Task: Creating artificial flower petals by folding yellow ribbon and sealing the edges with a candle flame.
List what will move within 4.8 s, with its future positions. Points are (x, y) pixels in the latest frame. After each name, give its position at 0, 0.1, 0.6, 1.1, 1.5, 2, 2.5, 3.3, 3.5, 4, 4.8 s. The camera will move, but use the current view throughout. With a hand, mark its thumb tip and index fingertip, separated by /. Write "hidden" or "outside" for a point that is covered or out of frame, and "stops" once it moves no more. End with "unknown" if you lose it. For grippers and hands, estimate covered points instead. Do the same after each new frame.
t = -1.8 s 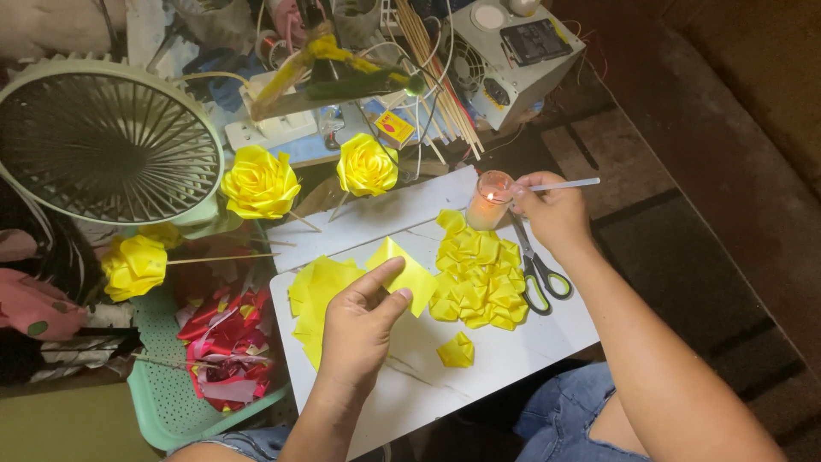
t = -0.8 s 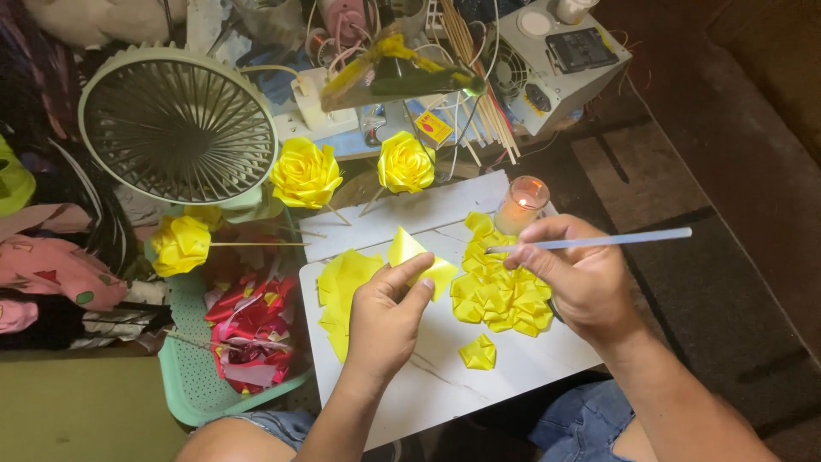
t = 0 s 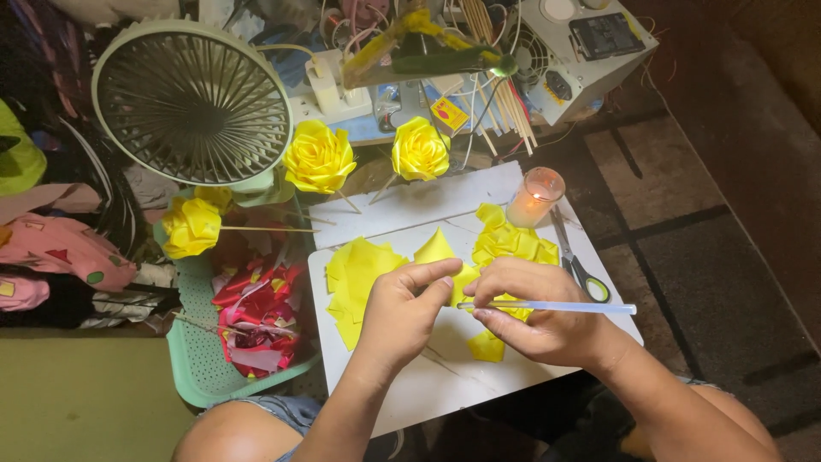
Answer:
translucent hot glue stick: (548, 305) (547, 308) (541, 312) (558, 310) (515, 313) (533, 294) (558, 281) (524, 287) (530, 279) (529, 275) (527, 269)
left hand: (442, 280)/(460, 257) (442, 282)/(457, 256) (441, 281)/(456, 254) (434, 274)/(446, 250) (433, 271)/(445, 250) (433, 270)/(444, 249) (435, 274)/(446, 254) (438, 268)/(441, 247) stops
right hand: (484, 311)/(468, 311) (483, 310)/(468, 310) (479, 311)/(461, 309) (480, 319)/(475, 324) (470, 297)/(467, 292) (492, 264)/(471, 252) (493, 267)/(498, 262) (470, 280)/(473, 265) (476, 273)/(487, 258) (478, 271)/(489, 253) (475, 272)/(498, 241)

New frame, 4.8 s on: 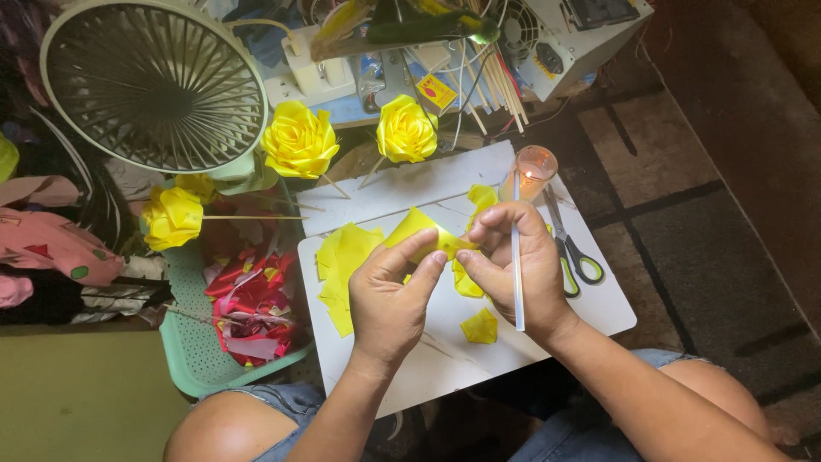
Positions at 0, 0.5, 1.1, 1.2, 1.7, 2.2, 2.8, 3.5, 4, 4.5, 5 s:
translucent hot glue stick: (517, 250) (515, 253) (513, 256) (515, 251) (572, 250) (532, 268) (517, 278) (524, 251) (537, 272) (514, 279) (543, 238)
yellow satin ribbon piece: (425, 236) (429, 237) (434, 241) (436, 237) (426, 262) (445, 274) (446, 280) (452, 282) (438, 280) (440, 285) (444, 281)
left hand: (437, 258)/(426, 231) (445, 263)/(437, 235) (449, 266)/(434, 224) (438, 265)/(412, 216) (408, 244)/(403, 219) (431, 260)/(433, 241) (430, 260)/(434, 241) (442, 265)/(444, 246) (428, 267)/(429, 244) (432, 267)/(435, 244) (431, 265)/(436, 243)
right hand: (465, 256)/(487, 223) (464, 257)/(473, 229) (464, 251)/(472, 232) (465, 247)/(474, 227) (530, 216)/(493, 210) (475, 256)/(465, 245) (466, 261)/(449, 251) (462, 253)/(462, 228) (472, 252)/(459, 241) (465, 259)/(446, 250) (475, 239)/(477, 201)

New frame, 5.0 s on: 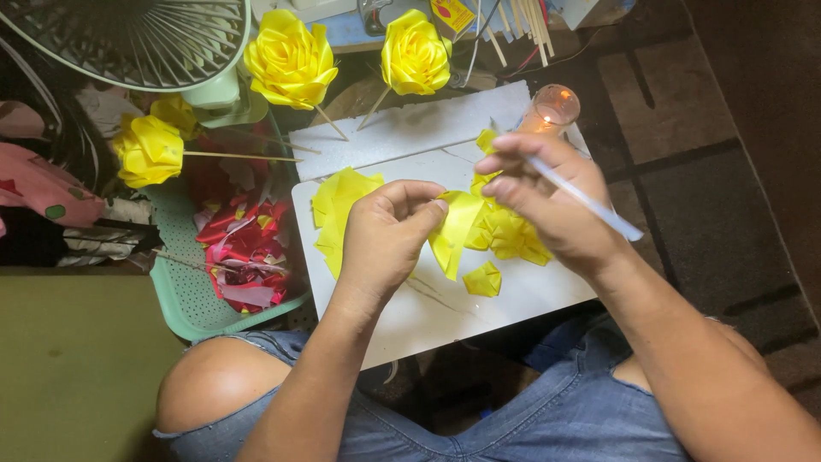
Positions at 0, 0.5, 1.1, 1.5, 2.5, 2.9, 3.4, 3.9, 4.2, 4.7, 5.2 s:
translucent hot glue stick: (566, 186) (535, 194) (534, 196) (531, 198) (520, 198) (517, 196) (518, 197) (526, 182) (529, 185) (530, 193) (533, 187)
yellow satin ribbon piece: (453, 231) (463, 229) (453, 238) (451, 238) (460, 236) (461, 234) (464, 229) (458, 225) (452, 218) (467, 223) (471, 219)
left hand: (440, 213)/(445, 190) (439, 214)/(459, 199) (452, 212)/(456, 193) (446, 215)/(452, 195) (451, 207)/(461, 186) (448, 209)/(454, 211) (446, 201)/(453, 217) (431, 185)/(454, 206) (414, 176)/(462, 187) (451, 218)/(451, 197) (457, 209)/(457, 200)
right hand: (490, 185)/(495, 143) (476, 188)/(466, 169) (468, 206)/(468, 168) (467, 211)/(467, 169) (466, 224)/(463, 171) (466, 224)/(465, 168) (465, 220)/(467, 165) (475, 199)/(481, 147) (477, 190)/(482, 144) (475, 198)/(476, 159) (479, 193)/(478, 157)

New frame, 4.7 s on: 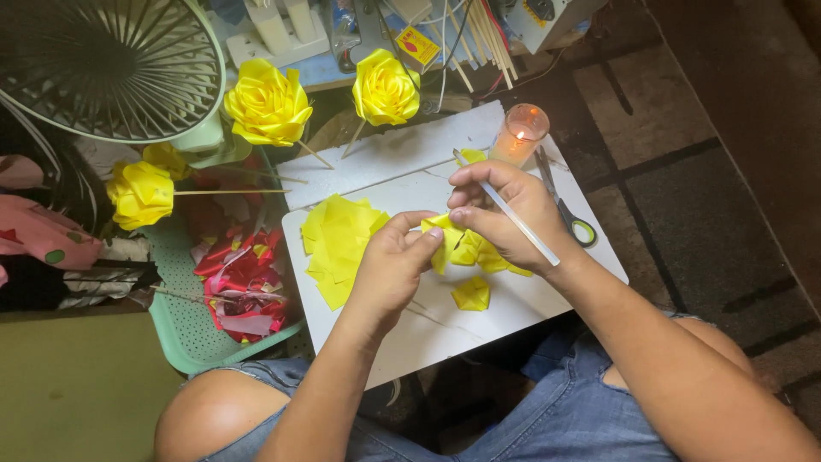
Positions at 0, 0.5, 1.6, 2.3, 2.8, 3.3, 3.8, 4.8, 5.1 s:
translucent hot glue stick: (505, 208) (509, 202) (631, 110) (588, 119) (583, 122) (592, 149) (535, 214) (519, 225) (537, 213)
yellow satin ribbon piece: (449, 240) (453, 236) (451, 211) (434, 215) (427, 209) (420, 201) (418, 198) stops
left hand: (434, 236)/(434, 216) (437, 228)/(439, 219) (438, 233)/(429, 210) (440, 232)/(436, 220) (430, 226)/(430, 214) (427, 222)/(422, 205) (424, 220)/(423, 199) (425, 220)/(423, 200) (418, 219)/(417, 198)
right hand: (454, 215)/(452, 179) (458, 210)/(454, 176) (579, 107)/(589, 95) (554, 127)/(554, 118) (551, 126)/(548, 120) (538, 149)/(534, 127) (465, 214)/(465, 197) (461, 214)/(450, 203) (466, 209)/(462, 201)

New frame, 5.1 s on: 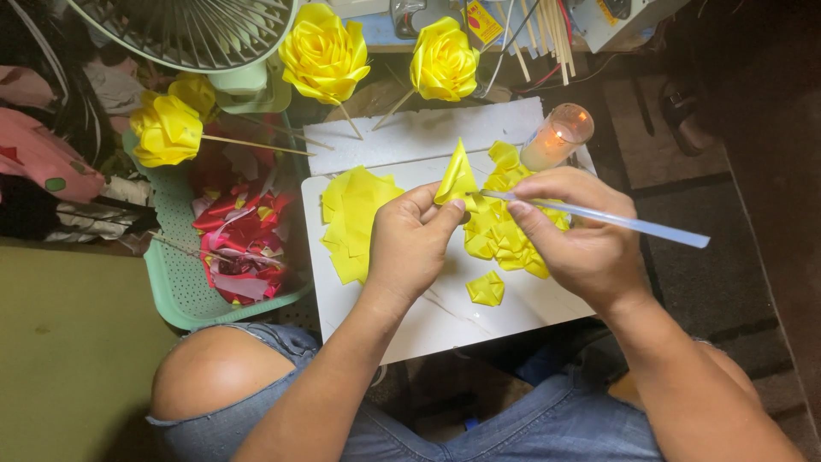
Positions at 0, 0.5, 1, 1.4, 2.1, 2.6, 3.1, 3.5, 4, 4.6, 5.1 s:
translucent hot glue stick: (593, 216) (562, 232) (552, 235) (565, 222) (573, 199) (573, 198) (574, 199) (574, 203) (620, 219) (573, 253) (563, 258)
yellow satin ribbon piece: (457, 180) (451, 177) (467, 186) (471, 184) (481, 187) (479, 193) (474, 193) (473, 194) (463, 191) (471, 196) (472, 199)
left hand: (459, 204)/(458, 183) (452, 195)/(459, 184) (473, 205)/(472, 181) (482, 211)/(476, 179) (495, 221)/(482, 177) (494, 220)/(485, 183) (492, 218)/(482, 174) (492, 214)/(483, 180) (458, 193)/(462, 185) (466, 197)/(469, 188) (466, 198)/(472, 187)
right hand: (515, 201)/(514, 192) (524, 201)/(519, 205) (489, 222)/(501, 214) (495, 217)/(524, 193) (496, 212)/(539, 163) (505, 210)/(537, 161) (504, 209)/(533, 163) (505, 207)/(530, 168) (523, 201)/(534, 179) (503, 214)/(496, 206) (504, 211)/(495, 206)

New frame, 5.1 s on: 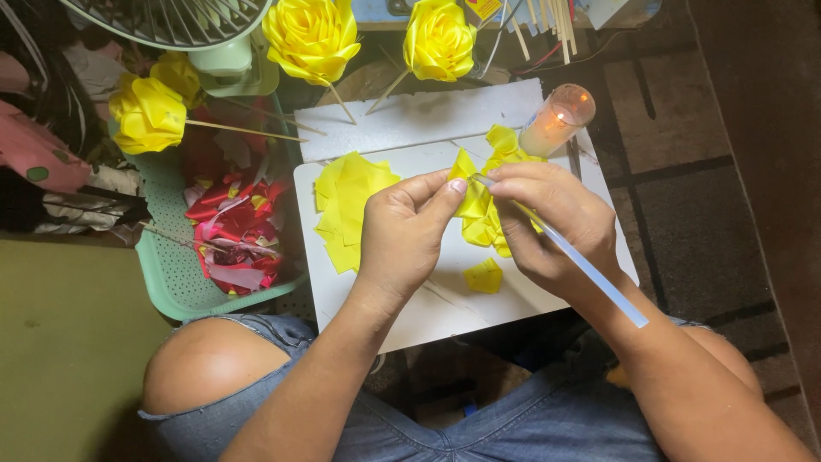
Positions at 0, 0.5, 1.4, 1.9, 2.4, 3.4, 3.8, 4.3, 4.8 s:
translucent hot glue stick: (562, 245) (550, 252) (586, 214) (583, 196) (592, 198) (578, 194) (580, 198) (571, 200) (577, 195)
yellow satin ribbon piece: (468, 185) (468, 187) (466, 193) (486, 209) (488, 220) (487, 229) (486, 227) (489, 214) (482, 212)
left hand: (463, 184)/(469, 172) (460, 185)/(462, 169) (462, 184)/(467, 169) (482, 210)/(488, 198) (482, 207)/(488, 188) (480, 211)/(493, 206) (484, 206)/(485, 207) (481, 205)/(486, 209) (483, 214)/(488, 215)
right hand: (501, 197)/(492, 192) (499, 199)/(487, 194) (516, 186)/(515, 171) (500, 201)/(513, 171) (507, 202)/(514, 176) (498, 209)/(507, 167) (496, 212)/(508, 169) (494, 214)/(504, 170) (499, 201)/(515, 164)

